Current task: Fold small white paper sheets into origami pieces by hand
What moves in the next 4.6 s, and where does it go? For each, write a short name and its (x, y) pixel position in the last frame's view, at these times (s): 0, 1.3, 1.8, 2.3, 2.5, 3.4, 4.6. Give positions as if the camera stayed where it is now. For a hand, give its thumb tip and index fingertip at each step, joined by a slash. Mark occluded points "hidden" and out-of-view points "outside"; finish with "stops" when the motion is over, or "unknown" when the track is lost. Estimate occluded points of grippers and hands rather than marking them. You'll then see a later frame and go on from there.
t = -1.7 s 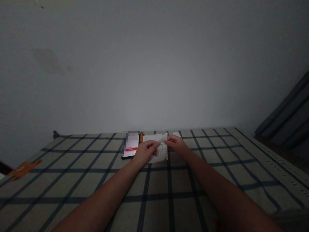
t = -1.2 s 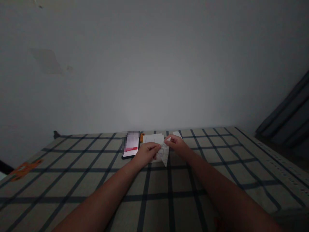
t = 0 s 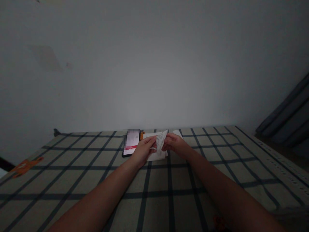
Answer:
small white printed paper sheet: (161, 142) (165, 143) (163, 142) (162, 143) (162, 141) (161, 139) (162, 148)
left hand: (158, 138)/(159, 138) (163, 141)/(164, 141) (161, 139)/(163, 139) (162, 142)/(161, 135) (162, 142)/(160, 133) (163, 145)/(159, 131) (160, 140)/(161, 144)
right hand: (164, 141)/(160, 138) (168, 138)/(167, 137) (167, 140)/(165, 137) (167, 142)/(164, 139) (167, 141)/(165, 140) (167, 141)/(165, 137) (169, 147)/(159, 142)

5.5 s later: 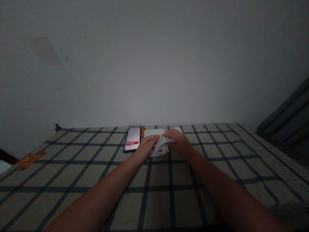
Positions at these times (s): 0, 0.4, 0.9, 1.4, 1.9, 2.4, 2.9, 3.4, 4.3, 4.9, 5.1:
small white printed paper sheet: (162, 142) (159, 137) (162, 134) (163, 134) (162, 138) (163, 140) (165, 139) (162, 135) (166, 132) (159, 132) (160, 132)
left hand: (160, 136)/(162, 140) (166, 141)/(166, 138) (161, 137)/(162, 139) (158, 134)/(159, 134) (159, 135)/(160, 135) (160, 137)/(160, 137) (162, 141)/(161, 138) (156, 133)/(152, 124) (160, 146)/(159, 130) (157, 133)/(153, 136) (158, 133)/(153, 135)
right hand: (166, 140)/(162, 137) (165, 136)/(164, 136) (165, 135)/(167, 139) (168, 132)/(168, 135) (167, 137)/(164, 136) (166, 136)/(164, 134) (168, 135)/(165, 132) (168, 132)/(167, 132) (171, 131)/(172, 124) (167, 137)/(165, 130) (166, 134)/(166, 134)

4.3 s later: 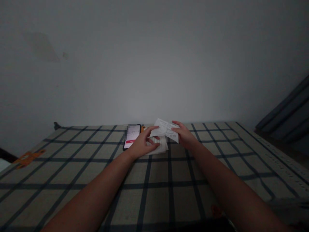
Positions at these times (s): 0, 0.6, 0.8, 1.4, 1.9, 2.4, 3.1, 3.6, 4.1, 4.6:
small white printed paper sheet: (165, 130) (158, 130) (159, 130) (160, 140) (161, 134) (162, 135) (164, 139) stops
left hand: (159, 144)/(159, 128) (156, 131)/(152, 134) (158, 131)/(153, 132) (159, 133)/(162, 139) (161, 135)/(160, 140) (161, 137)/(159, 143) (163, 140)/(160, 147) (163, 140)/(159, 148) (162, 139)/(157, 148) (163, 140)/(155, 148)
right hand: (170, 129)/(172, 122) (166, 135)/(164, 127) (166, 132)/(166, 131) (166, 138)/(165, 126) (165, 133)/(163, 129) (165, 134)/(165, 133) (165, 132)/(167, 134) (165, 132)/(165, 135) (165, 132)/(166, 136) (167, 128)/(167, 130)

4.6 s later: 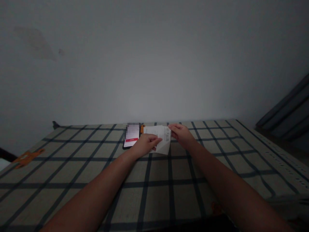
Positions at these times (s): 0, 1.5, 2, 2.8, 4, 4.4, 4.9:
small white printed paper sheet: (164, 139) (157, 130) (156, 129) (164, 132) (161, 135) (161, 131) (162, 129)
left hand: (163, 139)/(155, 147) (158, 132)/(155, 138) (154, 128)/(152, 135) (162, 138)/(159, 138) (159, 135)/(154, 140) (161, 134)/(157, 140) (159, 133)/(158, 133)
right hand: (167, 126)/(167, 128) (162, 135)/(163, 136) (161, 136)/(162, 136) (169, 125)/(170, 128) unknown

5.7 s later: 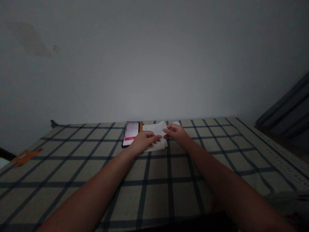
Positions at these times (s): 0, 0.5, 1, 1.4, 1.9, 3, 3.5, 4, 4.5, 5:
small white printed paper sheet: (160, 130) (159, 128) (159, 128) (158, 128) (156, 129) (159, 129) (157, 128) (160, 122) stops
left hand: (162, 136)/(157, 142) (161, 133)/(157, 140) (159, 133)/(155, 140) (157, 129)/(151, 130) (157, 131)/(155, 130) (155, 133)/(156, 126) (149, 125)/(147, 119) (156, 131)/(156, 126) (154, 126)/(151, 127) (154, 128)/(146, 121)
right hand: (162, 130)/(162, 131) (161, 132)/(162, 136) (164, 128)/(165, 133) (164, 127)/(165, 132) (165, 127)/(165, 121) (165, 126)/(171, 128) (168, 130)/(163, 126) (168, 124)/(166, 125) (167, 124)/(167, 125) (167, 126)/(168, 119)

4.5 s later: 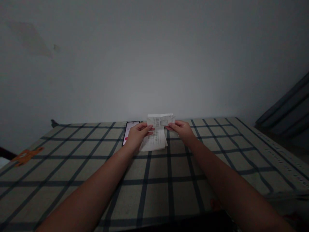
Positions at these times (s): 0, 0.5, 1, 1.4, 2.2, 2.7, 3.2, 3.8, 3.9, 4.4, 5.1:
small white printed paper sheet: (160, 121) (159, 121) (160, 124) (159, 124) (160, 126) (159, 129) (158, 133) (156, 128) (155, 126) (155, 127) (158, 126)
left hand: (154, 126)/(151, 127) (154, 128)/(146, 120) (158, 130)/(155, 123) (157, 127)/(154, 127) (161, 132)/(159, 128) (161, 136)/(158, 130) (163, 141)/(160, 130) (162, 134)/(160, 129) (162, 132)/(159, 127) (162, 131)/(157, 125) (156, 128)/(156, 121)
right hand: (167, 124)/(167, 125) (167, 126)/(169, 119) (165, 127)/(165, 119) (164, 127)/(164, 127) (162, 129)/(164, 131) (160, 133)/(162, 134) (159, 136)/(163, 136) (161, 133)/(161, 128) (162, 132)/(162, 129) (163, 131)/(162, 131) (164, 127)/(165, 128)

